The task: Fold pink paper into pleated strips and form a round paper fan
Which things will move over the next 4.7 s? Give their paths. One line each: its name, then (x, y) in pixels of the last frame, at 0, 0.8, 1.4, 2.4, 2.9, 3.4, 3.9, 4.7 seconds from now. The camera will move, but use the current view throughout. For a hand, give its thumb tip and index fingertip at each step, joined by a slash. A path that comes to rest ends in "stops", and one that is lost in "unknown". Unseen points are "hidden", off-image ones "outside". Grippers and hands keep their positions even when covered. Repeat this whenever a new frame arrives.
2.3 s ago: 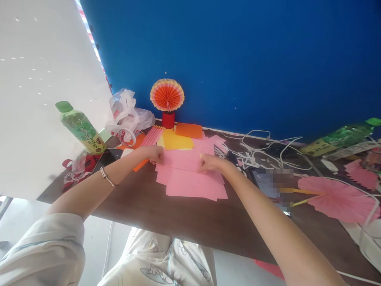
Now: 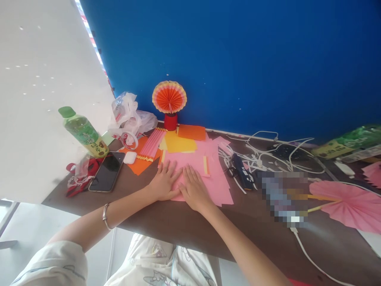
pink paper sheet with yellow edges: (185, 164) (185, 164) (184, 164) (189, 178) (187, 174) stops
left hand: (181, 188)/(182, 169) (182, 189)/(183, 168) (175, 178)/(182, 167) (181, 160)/(179, 162) (177, 162)/(176, 165) (170, 162)/(172, 164) (167, 159)/(174, 166) (165, 165)/(167, 167)
right hand: (179, 183)/(183, 168) (195, 184)/(201, 170) (203, 177)/(203, 166) (209, 165)/(209, 168) (204, 166)/(199, 166) (207, 166)/(199, 167) (210, 167)/(200, 167) (212, 174)/(202, 173)

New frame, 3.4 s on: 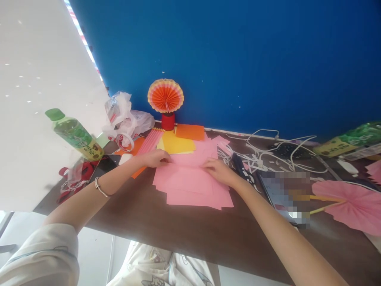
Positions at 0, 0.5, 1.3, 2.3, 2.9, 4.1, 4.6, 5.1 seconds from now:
pink paper sheet with yellow edges: (185, 177) (185, 175) (185, 177) (187, 178) (186, 177) (191, 182) stops
left hand: (167, 163)/(170, 166) (164, 161)/(171, 167) (162, 167)/(164, 169) (174, 167)/(171, 167) (175, 170)/(175, 168) (190, 170)/(191, 174) (202, 172)/(193, 177) (199, 170)/(198, 174)
right hand: (205, 167)/(198, 169) (209, 168)/(198, 168) (211, 176)/(200, 174) (203, 169)/(204, 171) (205, 170)/(206, 171) (209, 170)/(209, 169) stops

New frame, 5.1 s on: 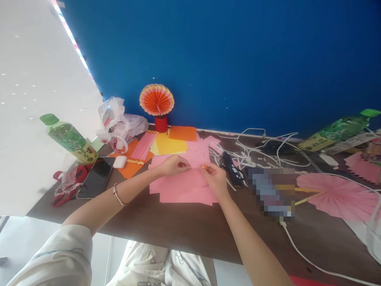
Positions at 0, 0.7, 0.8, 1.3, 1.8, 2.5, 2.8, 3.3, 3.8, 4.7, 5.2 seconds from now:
pink paper sheet with yellow edges: (182, 179) (182, 180) (182, 180) (181, 181) (182, 179) (181, 178) (182, 178) (182, 178) (184, 177) (186, 174) (186, 171)
left hand: (190, 167)/(189, 172) (193, 168)/(191, 172) (192, 169)/(188, 173) (186, 172)/(184, 173) (191, 170)/(186, 173) (185, 169)/(183, 171) (189, 170)/(183, 175) (187, 169)/(185, 171) (188, 169)/(182, 172) (182, 166)/(180, 168) (179, 161)/(178, 164)
right hand: (199, 167)/(199, 166) (199, 168)/(199, 169) (201, 168)/(200, 169) (200, 168)/(200, 168) (196, 170)/(194, 168) (200, 168)/(197, 170) (198, 170)/(193, 171) (200, 170)/(194, 170) (201, 170)/(196, 171) (204, 168)/(200, 169) (204, 167)/(201, 169)

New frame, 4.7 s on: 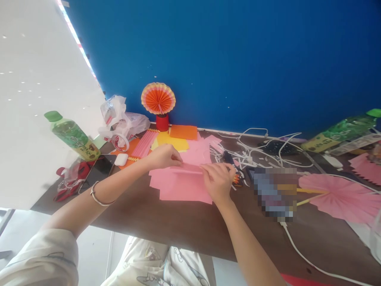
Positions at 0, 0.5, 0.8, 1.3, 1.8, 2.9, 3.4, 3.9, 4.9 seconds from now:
pink paper sheet with yellow edges: (186, 172) (186, 169) (187, 163) (180, 164) stops
left hand: (183, 164)/(180, 166) (179, 159)/(178, 162) (174, 155)/(174, 156) (168, 167)/(171, 168) (163, 170)/(162, 171) (159, 168)/(156, 165) (158, 170)/(154, 165) (159, 169)/(157, 165) (173, 187)/(173, 168)
right hand: (205, 166)/(200, 168) (204, 166)/(202, 167) (205, 165)/(202, 167) (196, 173)/(191, 174) (193, 175)/(194, 178) (195, 171)/(199, 174) (195, 171)/(198, 173) (196, 170)/(199, 173) (193, 172)/(191, 168)

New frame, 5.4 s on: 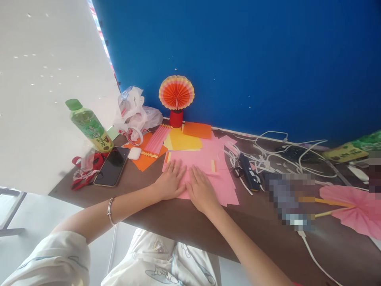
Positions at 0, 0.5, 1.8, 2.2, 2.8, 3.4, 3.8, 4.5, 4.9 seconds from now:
right hand: (187, 181)/(190, 168) (192, 184)/(196, 168) (219, 179)/(208, 176) (211, 175)/(207, 169) (212, 162)/(208, 163) (210, 165)/(204, 165) (212, 164)/(204, 166) (214, 173)/(207, 174) (213, 174)/(208, 176)

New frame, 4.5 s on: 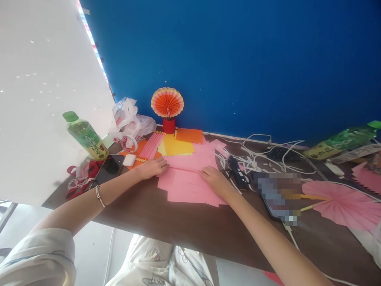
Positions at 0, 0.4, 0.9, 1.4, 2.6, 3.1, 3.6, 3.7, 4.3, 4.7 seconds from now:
pink paper sheet with yellow edges: (184, 169) (184, 174) (184, 175) (187, 175) (189, 176) (191, 175) stops
left hand: (162, 167)/(165, 169) (163, 170)/(163, 174) (172, 172)/(166, 171) (184, 170)/(180, 167) (184, 169)/(184, 171) (188, 167)/(188, 171) (190, 169)/(190, 171) (188, 169)/(190, 171) (190, 171)/(192, 172) (191, 172)/(190, 170)
right hand: (205, 175)/(199, 176) (204, 176)/(200, 178) (208, 179)/(199, 176) (206, 180)/(199, 177) (203, 172)/(203, 172) (207, 172)/(207, 170) (205, 173)/(205, 173) (206, 172)/(207, 170) (201, 176)/(201, 172) (206, 175)/(202, 177)

